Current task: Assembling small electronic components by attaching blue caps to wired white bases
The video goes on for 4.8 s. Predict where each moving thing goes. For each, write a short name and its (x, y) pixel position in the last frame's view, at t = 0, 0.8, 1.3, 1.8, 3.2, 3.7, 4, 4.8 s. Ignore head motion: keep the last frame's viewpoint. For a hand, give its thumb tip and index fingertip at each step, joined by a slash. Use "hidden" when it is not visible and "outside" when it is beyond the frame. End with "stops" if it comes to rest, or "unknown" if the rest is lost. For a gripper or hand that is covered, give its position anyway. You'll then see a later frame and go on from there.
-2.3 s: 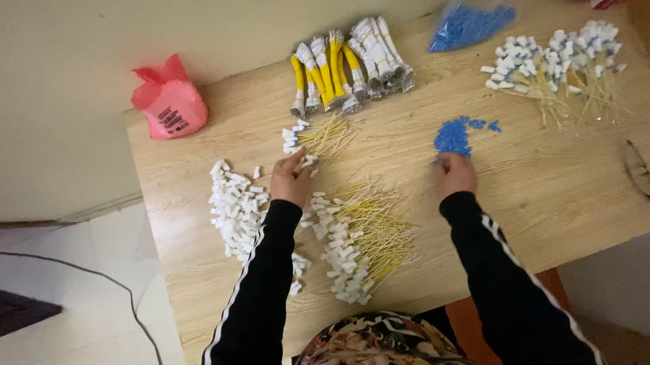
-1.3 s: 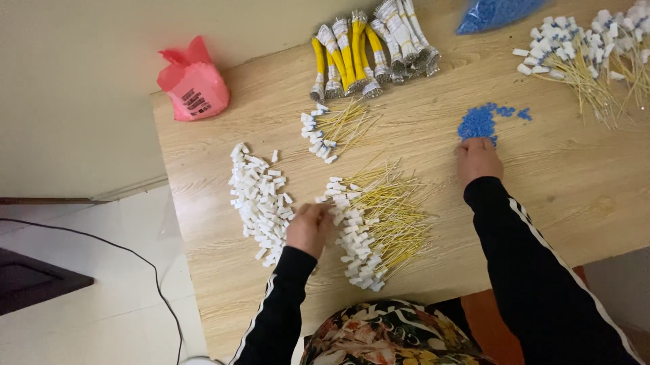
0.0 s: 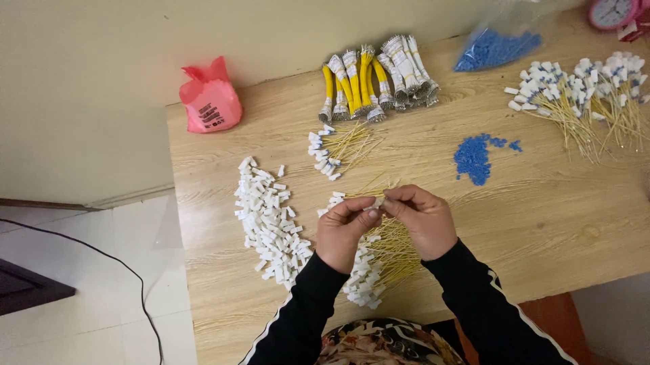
white connector with wires: hidden hidden hidden hidden hidden (327, 216) (341, 205) (371, 205)
left hand: (378, 213)/(373, 199) (371, 207)/(370, 198) (369, 203)/(369, 197) (375, 209)/(374, 200) (331, 213)/(333, 201) (325, 221)/(325, 211) (346, 217)/(340, 197) (378, 211)/(374, 199)
right hand: (384, 202)/(387, 196) (385, 202)/(380, 192) (383, 195)/(376, 185) (382, 201)/(383, 192) (452, 179)/(453, 187) (433, 194)/(436, 190) (379, 214)/(381, 207) (385, 206)/(376, 195)

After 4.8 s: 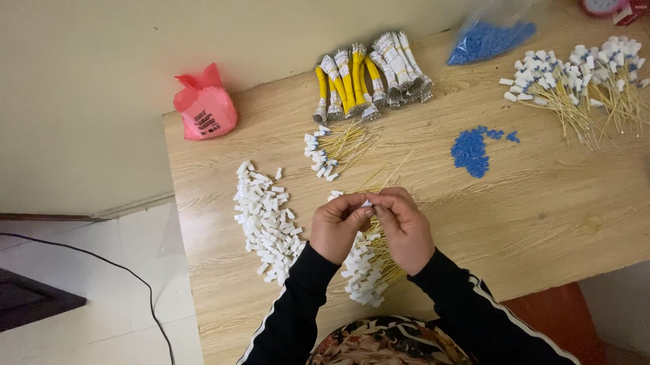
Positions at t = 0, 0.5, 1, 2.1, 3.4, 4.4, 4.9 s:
white connector with wires: (367, 204) (331, 164) hidden hidden hidden hidden hidden
white connector with wires: hidden hidden hidden (349, 225) (366, 205) (324, 173) (330, 177)
small blue cap: hidden hidden hidden (401, 195) (369, 203) hidden hidden
left hand: (374, 210)/(371, 198) (334, 168)/(331, 158) (334, 195)/(334, 187) (349, 231)/(350, 222) (371, 215)/(367, 200) (326, 179)/(325, 164) (351, 224)/(351, 213)
right hand: (380, 204)/(371, 193) (443, 169)/(453, 164) (455, 168)/(461, 169) (405, 201)/(402, 195) (374, 205)/(370, 196) (452, 176)/(461, 171) (464, 175)/(467, 171)

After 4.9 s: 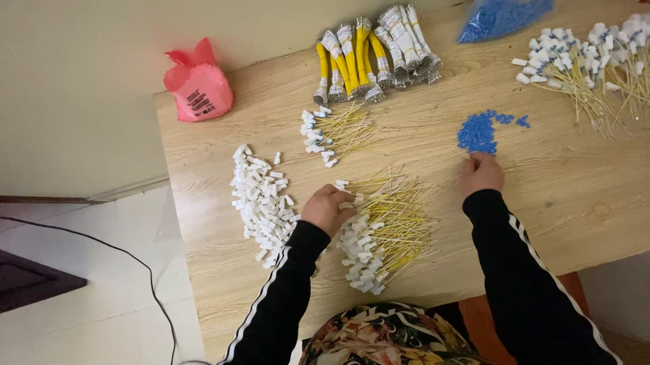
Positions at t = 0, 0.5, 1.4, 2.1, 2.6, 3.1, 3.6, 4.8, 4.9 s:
white connector with wires: hidden hidden (330, 204) (360, 170) (373, 172) (367, 172) (374, 177) stops
small blue cap: hidden hidden (463, 163) (406, 176) (398, 175) (390, 176) (380, 170) stops
left hand: (353, 211)/(353, 200) (342, 220)/(341, 204) (326, 209)/(326, 198) (364, 177)/(358, 161) (372, 178)/(365, 166) (366, 178)/(362, 166) (375, 187)/(369, 175) (371, 183)/(379, 171) (368, 182)/(376, 170)
right hand: (469, 161)/(473, 156) (469, 166)/(474, 171) (468, 160)/(461, 162) (412, 170)/(403, 170) (404, 168)/(395, 170) (392, 178)/(391, 174) (384, 172)/(381, 164) (394, 172)/(390, 167) (391, 173)/(385, 168)

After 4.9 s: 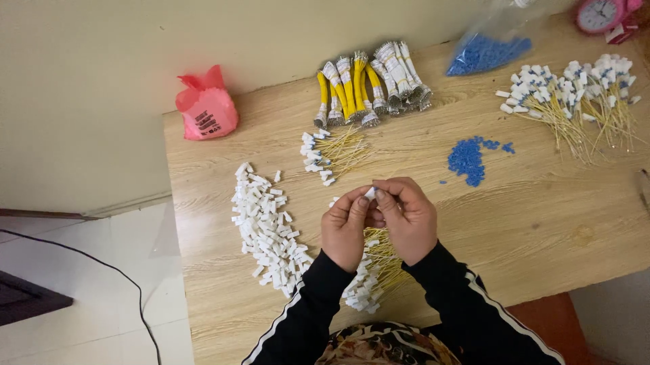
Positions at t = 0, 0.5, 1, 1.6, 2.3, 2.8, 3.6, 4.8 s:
white connector with wires: (371, 193) (366, 184) (315, 170) hidden hidden hidden hidden hidden
white connector with wires: hidden hidden hidden hidden (330, 231) (352, 204) (365, 201) (324, 175)
small blue cap: hidden hidden hidden hidden (396, 197) (369, 202) (369, 194) hidden
left hand: (363, 199)/(371, 188) (358, 188)/(366, 181) (323, 178)/(313, 165) (355, 227)/(353, 213) (329, 246)/(327, 231) (356, 211)/(353, 194) (371, 211)/(364, 190) (323, 186)/(319, 172)
right hand: (384, 190)/(379, 185) (375, 192)/(369, 177) (440, 187)/(447, 183) (436, 192)/(435, 188) (399, 204)/(399, 197) (373, 207)/(370, 200) (373, 193)/(368, 188) (452, 180)/(455, 176)

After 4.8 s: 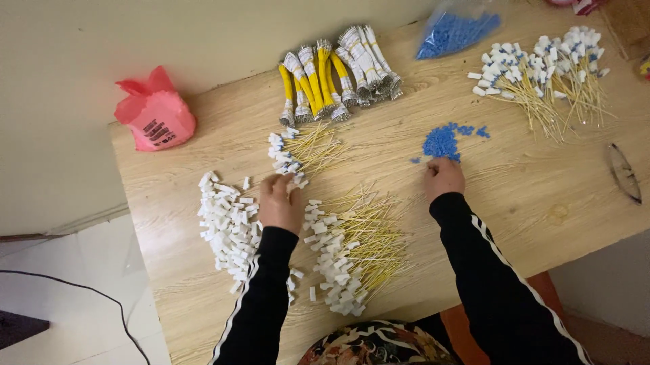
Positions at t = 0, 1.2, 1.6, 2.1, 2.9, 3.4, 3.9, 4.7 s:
white connector with wires: hidden hidden hidden (328, 199) (334, 205) (331, 203) (332, 197) (309, 193)
small blue cap: hidden (405, 187) (369, 197) (346, 201) (340, 200) (332, 199) (333, 195) hidden
small blue cap: (414, 160) (414, 160) (414, 160) (414, 160) (414, 160) (414, 160) (414, 160) (400, 164)
left hand: (296, 190)/(291, 177) (323, 211)/(323, 203) (325, 205)/(322, 200) (323, 208)/(324, 195) (334, 213)/(332, 199) (335, 210)/(333, 196) (332, 200)/(333, 191) (316, 217)/(314, 206)
right hand: (429, 170)/(431, 165) (409, 188)/(407, 182) (374, 199)/(374, 191) (349, 206)/(344, 195) (342, 202)/(347, 201) (335, 199)/(334, 201) (343, 194)/(335, 198) (398, 167)/(405, 161)

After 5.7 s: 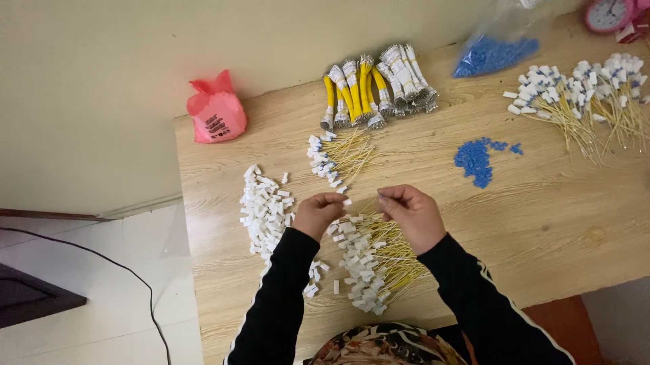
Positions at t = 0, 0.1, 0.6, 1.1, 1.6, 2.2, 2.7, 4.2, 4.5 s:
white connector with wires: (347, 203) (350, 200) (370, 201) (370, 191) (326, 165) hidden hidden hidden hidden
white connector with wires: hidden hidden hidden hidden hidden hidden (344, 219) (371, 201) (371, 202)
left hand: (344, 207)/(344, 196) (347, 204)/(347, 194) (372, 208)/(364, 199) (368, 197)/(362, 191) (330, 169)/(325, 157) (345, 213)/(346, 206) (345, 221)/(345, 214) (372, 207)/(369, 192) (372, 208)/(370, 194)
right hand: (381, 200)/(382, 193) (374, 204)/(375, 197) (377, 199)/(382, 191) (377, 195)/(376, 185) (460, 183)/(465, 175) (449, 183)/(452, 176) (435, 165)/(441, 165) (382, 208)/(383, 194) (383, 207)/(383, 195)

